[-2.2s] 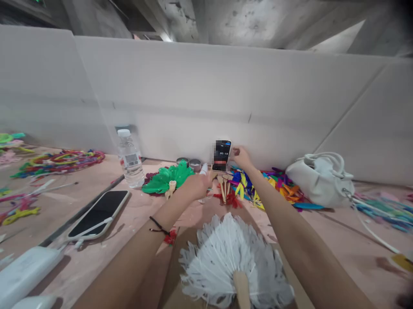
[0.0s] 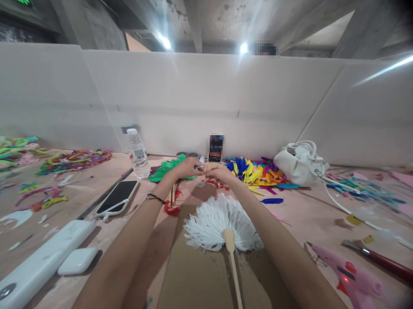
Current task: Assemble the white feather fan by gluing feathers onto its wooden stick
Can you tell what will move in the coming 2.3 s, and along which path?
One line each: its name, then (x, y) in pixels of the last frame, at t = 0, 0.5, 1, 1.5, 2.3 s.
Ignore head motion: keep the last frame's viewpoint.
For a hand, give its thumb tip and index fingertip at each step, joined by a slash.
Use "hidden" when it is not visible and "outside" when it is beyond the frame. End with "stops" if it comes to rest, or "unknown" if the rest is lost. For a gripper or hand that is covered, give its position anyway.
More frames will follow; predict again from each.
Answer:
left hand: (204, 173)/(204, 169) (207, 171)/(207, 166) (207, 168)/(206, 163) (196, 171)/(195, 168) (206, 194)/(212, 189)
right hand: (202, 170)/(203, 173) (204, 165)/(204, 168) (210, 160)/(208, 164) (211, 157)/(209, 161) (219, 183)/(221, 188)

